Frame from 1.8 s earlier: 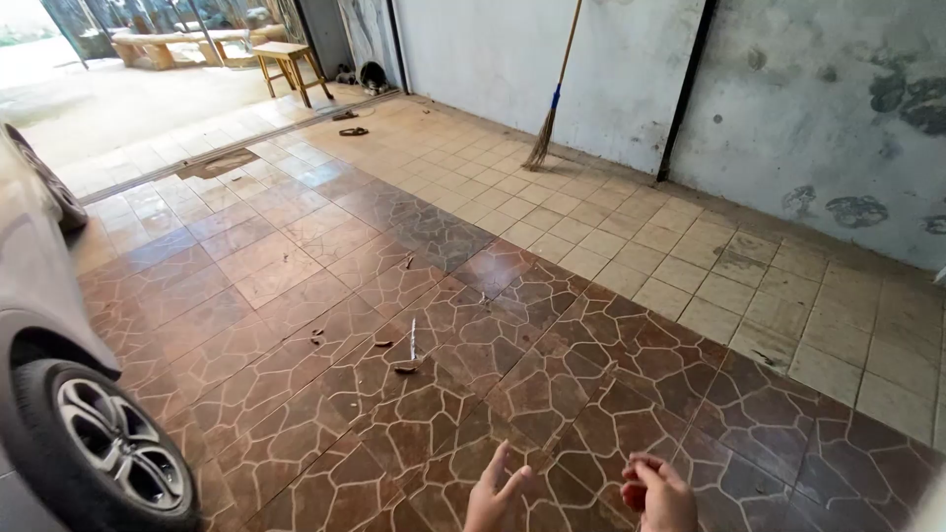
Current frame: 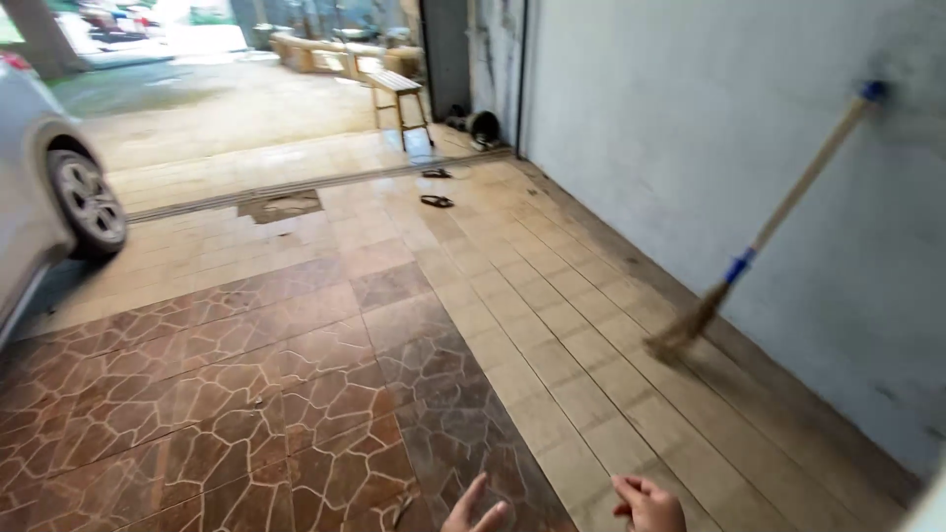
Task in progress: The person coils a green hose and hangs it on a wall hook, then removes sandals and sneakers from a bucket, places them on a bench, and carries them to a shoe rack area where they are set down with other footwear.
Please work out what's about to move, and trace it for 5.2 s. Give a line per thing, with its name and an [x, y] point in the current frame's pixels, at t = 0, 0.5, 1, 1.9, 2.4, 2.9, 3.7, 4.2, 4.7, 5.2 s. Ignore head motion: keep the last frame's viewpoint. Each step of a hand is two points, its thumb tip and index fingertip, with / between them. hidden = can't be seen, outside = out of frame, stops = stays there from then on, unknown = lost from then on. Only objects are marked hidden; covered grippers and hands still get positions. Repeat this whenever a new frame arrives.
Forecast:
left hand: [503, 501]/[484, 474] [457, 313]/[445, 307] [444, 239]/[427, 234] [440, 150]/[431, 149] [448, 123]/[441, 124] unknown
right hand: [612, 477]/[611, 488] [535, 301]/[532, 304] [496, 226]/[497, 230] [493, 136]/[493, 141] [494, 129]/[494, 132] [477, 101]/[477, 104] [476, 89]/[475, 91] [484, 75]/[484, 76] [481, 66]/[481, 67] [484, 73]/[484, 75]

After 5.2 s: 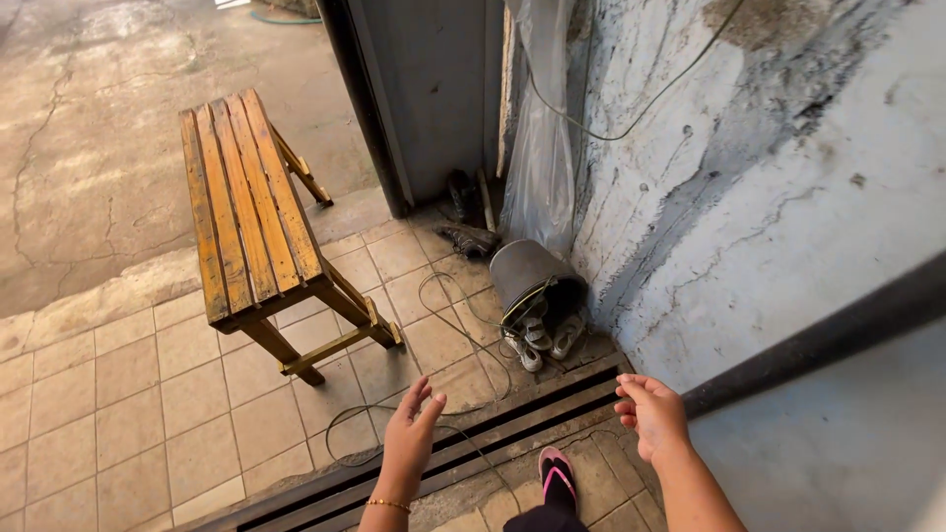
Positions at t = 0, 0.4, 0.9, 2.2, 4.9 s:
thin green hose: [473, 343] [473, 343] [473, 343] [510, 402] hidden
left hand: [444, 396]/[427, 376] [452, 334]/[436, 333] [401, 397]/[385, 402] [389, 457]/[380, 471] unknown
right hand: [623, 381]/[620, 379] [614, 316]/[612, 319] [555, 315]/[554, 317] [481, 387]/[489, 389] unknown

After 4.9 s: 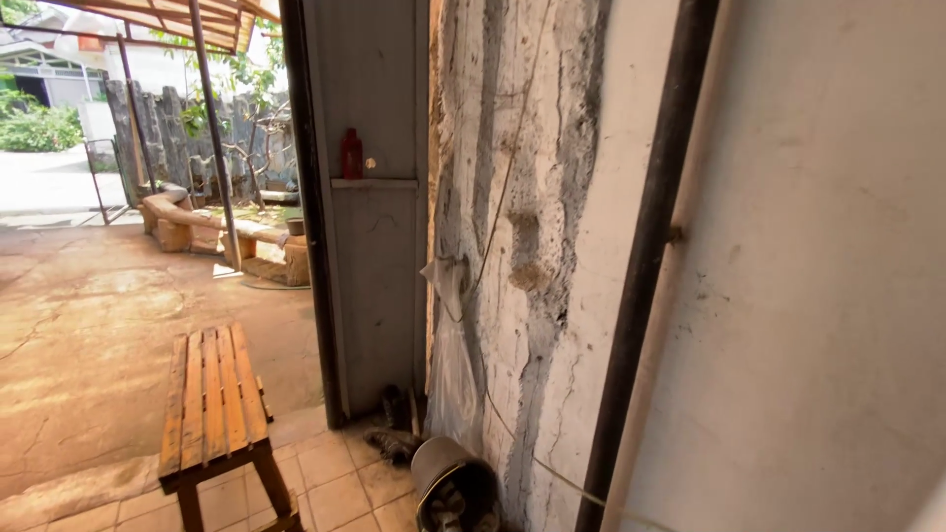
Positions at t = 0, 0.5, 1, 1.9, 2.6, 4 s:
thin green hose: hidden outside outside [359, 512] [486, 471] [484, 459]

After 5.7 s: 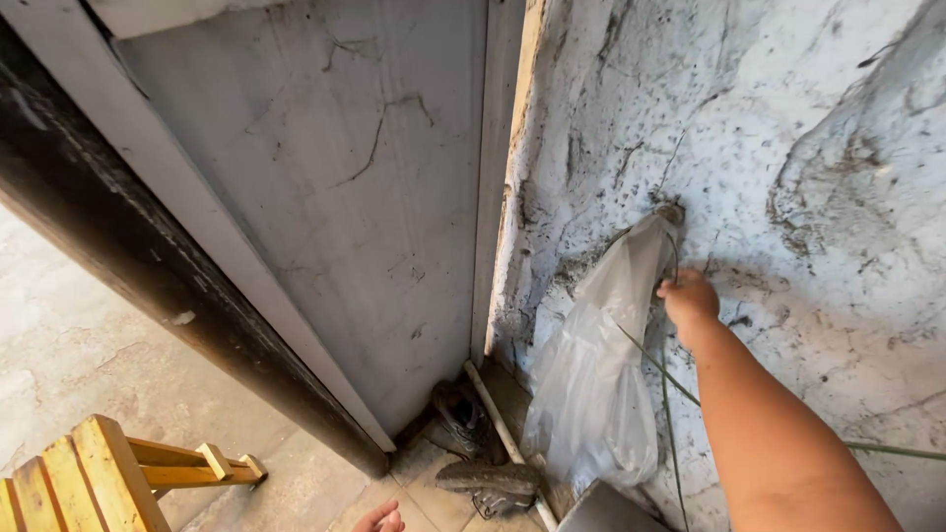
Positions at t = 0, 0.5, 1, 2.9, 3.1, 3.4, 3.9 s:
thin green hose: [668, 303] [592, 289] outside hidden outside outside hidden
right hand: [673, 275]/[670, 275] [629, 290]/[622, 303] outside unknown

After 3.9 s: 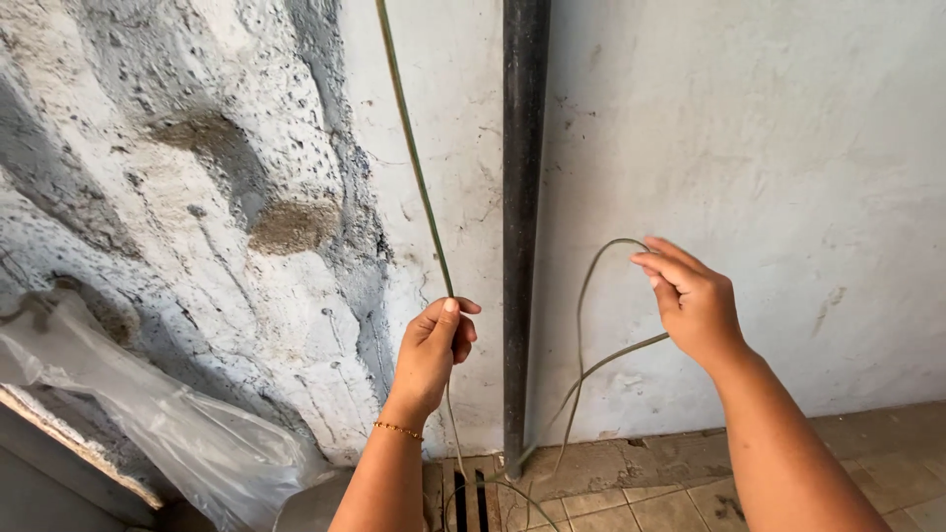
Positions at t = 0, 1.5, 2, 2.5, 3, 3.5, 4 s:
thin green hose: [449, 296] [389, 347] [434, 290] [422, 307] [412, 314] [424, 308] [420, 310]
left hand: [450, 301]/[476, 312] [378, 285]/[387, 303] [436, 280]/[461, 295] [406, 270]/[436, 270] [382, 274]/[414, 274] [423, 279]/[449, 274] [400, 269]/[426, 265]
right hand: [659, 280]/[635, 261] [571, 468]/[570, 478] [481, 290]/[485, 283] [442, 408]/[439, 403] [548, 484]/[548, 490] [476, 302]/[480, 297] [437, 445]/[430, 429]

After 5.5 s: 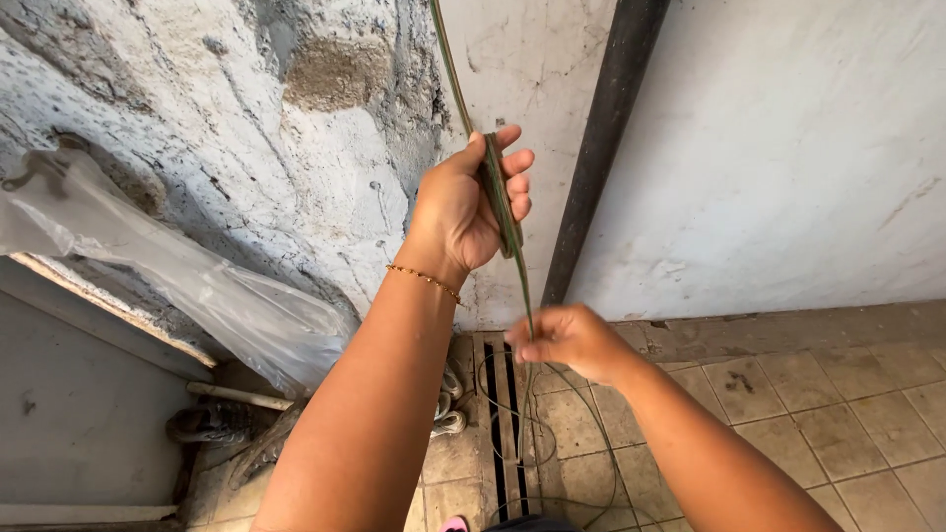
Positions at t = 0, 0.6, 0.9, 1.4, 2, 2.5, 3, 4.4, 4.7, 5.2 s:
thin green hose: [500, 199] [516, 229] [514, 205] [502, 201] [502, 221] [509, 207] [483, 196] [477, 198] [461, 192] [489, 223]
left hand: [476, 139]/[514, 134] [524, 172]/[560, 179] [508, 156]/[540, 157] [469, 140]/[513, 136] [487, 169]/[524, 177] [493, 160]/[527, 157] [438, 144]/[482, 132] [438, 155]/[480, 143] [409, 147]/[452, 131] [464, 170]/[508, 173]
right hand: [520, 356]/[513, 345] [605, 242]/[610, 263] [573, 177]/[579, 181] [512, 378]/[505, 370] [615, 220]/[622, 246] [515, 231]/[518, 222] [530, 381]/[521, 386] [505, 322]/[491, 309] [581, 416]/[575, 412] [643, 252]/[651, 277]

